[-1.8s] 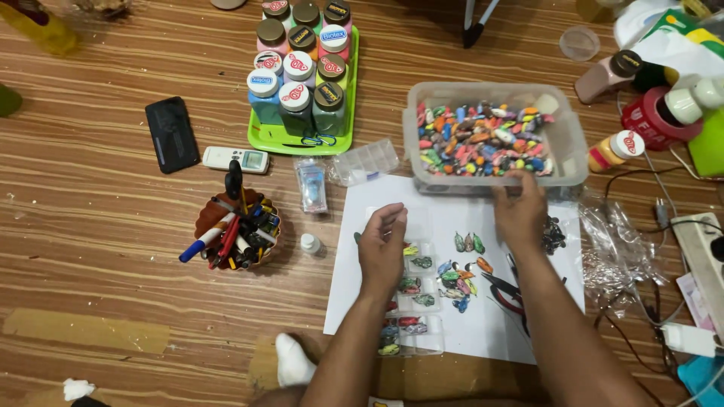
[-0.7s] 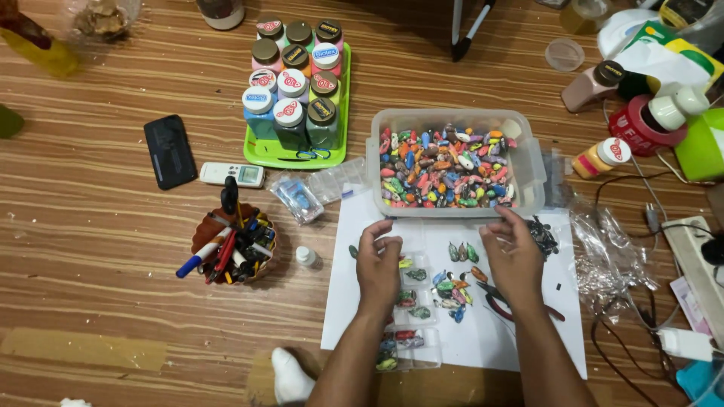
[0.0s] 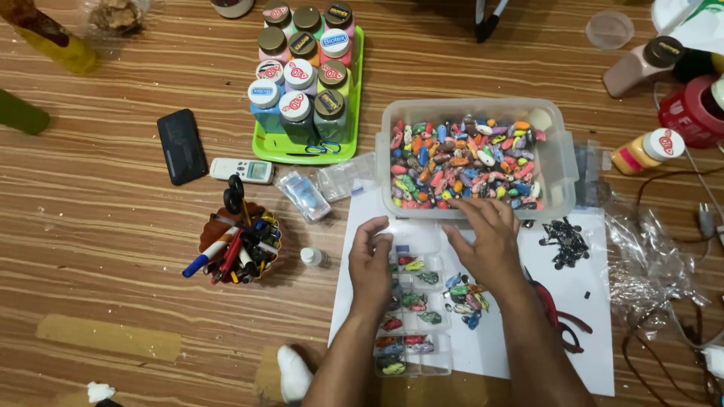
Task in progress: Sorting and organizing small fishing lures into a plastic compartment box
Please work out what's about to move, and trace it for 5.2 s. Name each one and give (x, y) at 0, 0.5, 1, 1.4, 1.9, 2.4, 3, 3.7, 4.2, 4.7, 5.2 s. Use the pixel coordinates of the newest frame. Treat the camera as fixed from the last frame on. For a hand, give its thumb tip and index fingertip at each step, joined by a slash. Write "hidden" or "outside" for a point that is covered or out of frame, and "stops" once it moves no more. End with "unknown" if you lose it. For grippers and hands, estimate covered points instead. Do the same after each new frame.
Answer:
small dark patterned lure: hidden hidden hidden hidden hidden hidden (467, 198) (446, 271) (435, 259) (435, 260) (434, 281)
left hand: (389, 241)/(385, 219) (380, 241)/(376, 218) (394, 242)/(394, 224) (399, 243)/(400, 226) (400, 245)/(403, 227) (401, 244)/(402, 225) (405, 248)/(405, 229) (438, 272)/(443, 267) (433, 268)/(431, 250) (434, 266)/(432, 252) (414, 282)/(418, 269)
right hand: (444, 227)/(448, 202) (443, 229)/(445, 206) (411, 225)/(423, 197) (410, 222)/(425, 197) (407, 224)/(423, 194) (466, 200)/(484, 184) (460, 199)/(461, 186) (439, 276)/(445, 267) (439, 261)/(431, 256) (441, 267)/(441, 261) (448, 288)/(444, 273)

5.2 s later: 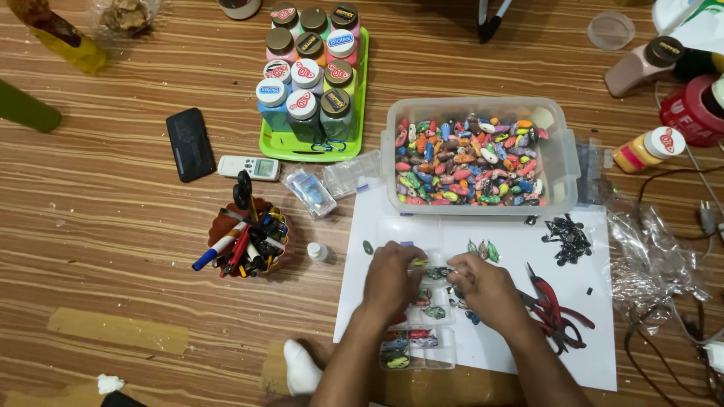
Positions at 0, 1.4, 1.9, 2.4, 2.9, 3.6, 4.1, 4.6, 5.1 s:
small white bottle: (319, 252) (319, 252) (325, 250) (385, 265) (426, 260) (404, 251) (403, 248) (403, 253) (348, 239)
left hand: (419, 274)/(423, 261) (402, 241)/(392, 235) (324, 273)/(327, 236) (401, 267)/(383, 273) (437, 286)/(429, 236) (411, 263)/(401, 240) (410, 259)/(400, 237) (410, 273)/(399, 239) (354, 255)/(351, 231)
right hand: (453, 280)/(449, 266) (444, 278)/(443, 271) (489, 267)/(490, 256) (429, 292)/(428, 269) (437, 271)/(450, 236) (445, 261)/(439, 240) (443, 264)/(436, 238) (443, 263)/(436, 239) (452, 240)/(451, 230)

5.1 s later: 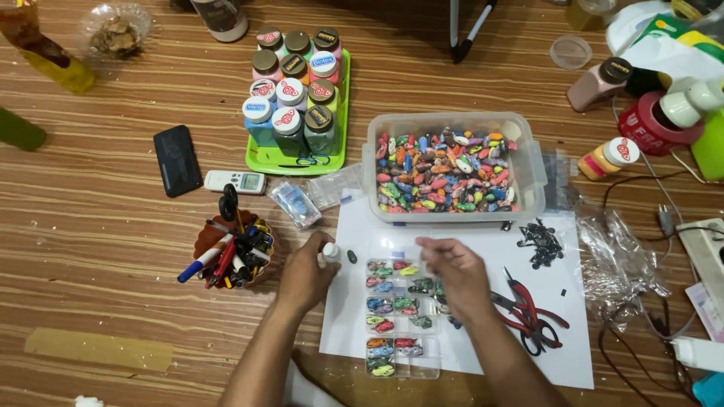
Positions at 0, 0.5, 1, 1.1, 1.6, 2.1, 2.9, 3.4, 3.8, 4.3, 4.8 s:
left hand: (336, 270)/(332, 246) (333, 267)/(330, 241) (377, 276)/(372, 252) (376, 278)/(374, 254) (380, 284)/(381, 257) (374, 276)/(373, 251) (372, 276)/(375, 256) (370, 280)/(374, 258) (368, 272)/(370, 253) stops
right hand: (427, 251)/(426, 242) (518, 209)/(519, 210) (507, 202)/(523, 204) (501, 201)/(517, 197) (432, 210)/(448, 194) (438, 214)/(443, 193) (448, 205)/(458, 181) (441, 213)/(447, 188) (442, 218)/(448, 192) (454, 215)/(464, 189) (460, 212)/(471, 184)

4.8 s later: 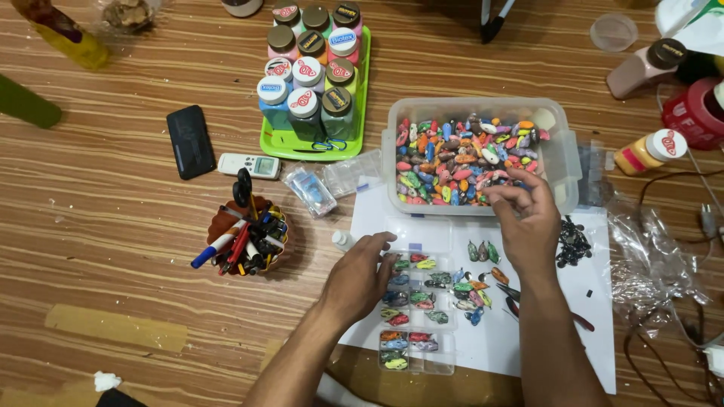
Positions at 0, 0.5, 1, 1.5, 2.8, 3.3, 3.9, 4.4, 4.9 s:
green fishing lure: hidden hidden hidden hidden hidden (472, 283) (474, 282) (475, 277) (508, 257)
orange fishing lure: hidden hidden hidden hidden (463, 209) (473, 303) (469, 291) (466, 282) hidden
left hand: (390, 259)/(393, 240) (390, 259)/(393, 241) (392, 260)/(395, 241) (390, 264)/(394, 243) (415, 256)/(408, 231) (464, 300)/(462, 260) (468, 304)/(469, 267) (468, 288)/(474, 259) (447, 199)/(450, 187)
right hand: (493, 200)/(507, 170) (495, 198)/(512, 168) (491, 199)/(489, 166) (497, 200)/(500, 165) (478, 214)/(497, 173) (487, 299)/(528, 254) (479, 302)/(513, 257) (482, 291)/(503, 254) (511, 274)/(534, 233)

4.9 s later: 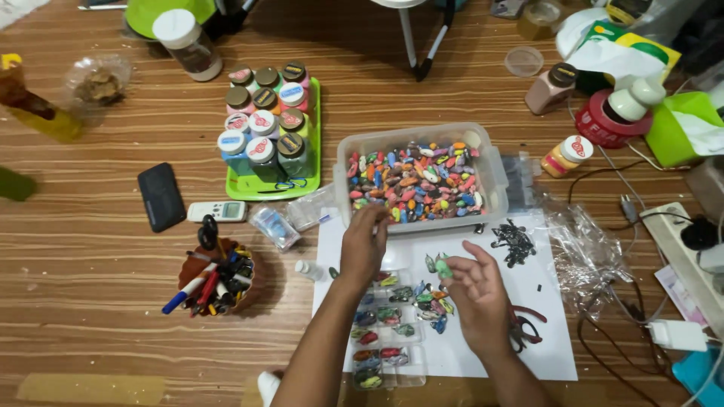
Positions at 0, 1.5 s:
green fishing lure: (443, 269) (441, 287)
left hand: (386, 223)/(386, 212) (435, 293)/(442, 292)
right hand: (447, 284)/(463, 245) (450, 255)/(443, 249)

